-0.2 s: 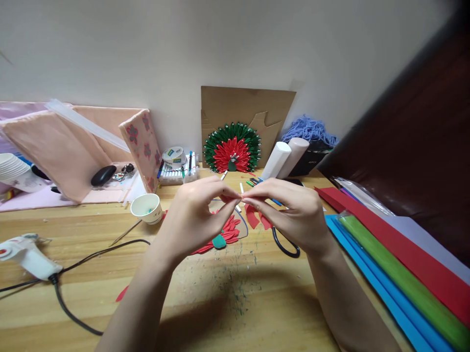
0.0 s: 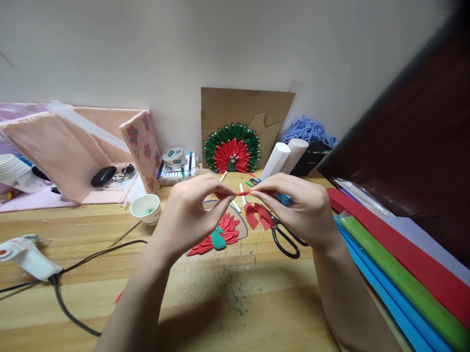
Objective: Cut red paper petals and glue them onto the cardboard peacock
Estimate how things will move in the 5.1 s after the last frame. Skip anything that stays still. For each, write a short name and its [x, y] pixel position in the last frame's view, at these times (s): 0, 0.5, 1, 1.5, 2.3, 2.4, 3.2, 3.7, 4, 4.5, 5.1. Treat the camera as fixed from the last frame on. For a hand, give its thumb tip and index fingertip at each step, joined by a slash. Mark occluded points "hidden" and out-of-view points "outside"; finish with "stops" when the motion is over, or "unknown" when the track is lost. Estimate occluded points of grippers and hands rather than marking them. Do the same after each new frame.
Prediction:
red paper petal: [242, 194] [238, 190] [238, 190] [236, 192] [238, 196] [238, 196] [234, 184] [233, 180] [233, 180] [227, 183] [229, 186]
left hand: [231, 198]/[237, 198] [240, 200]/[236, 181] [237, 190]/[232, 176] [237, 192]/[235, 178] [235, 198]/[240, 182] [234, 196]/[239, 182] [236, 180]/[233, 190] [234, 177]/[232, 188] [232, 175]/[233, 185] [217, 172]/[218, 178] [227, 186]/[227, 184]
right hand: [257, 195]/[250, 195] [253, 194]/[245, 193] [251, 194]/[246, 193] [243, 198]/[241, 193] [240, 196]/[239, 201] [241, 195]/[240, 199] [235, 198]/[243, 181] [242, 192]/[241, 189] [243, 192]/[241, 192] [242, 193]/[239, 193] [240, 194]/[237, 194]

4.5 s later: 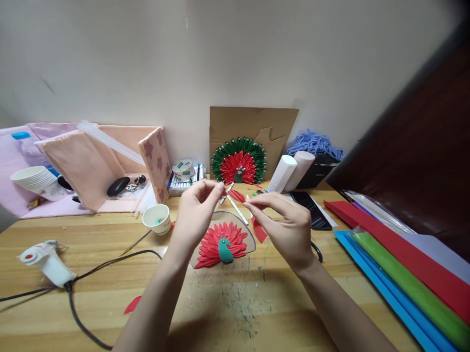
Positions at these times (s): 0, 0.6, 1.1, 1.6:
left hand: [227, 185]/[227, 191] [236, 199]/[237, 197] [233, 200]/[234, 201] [228, 199]/[224, 198]

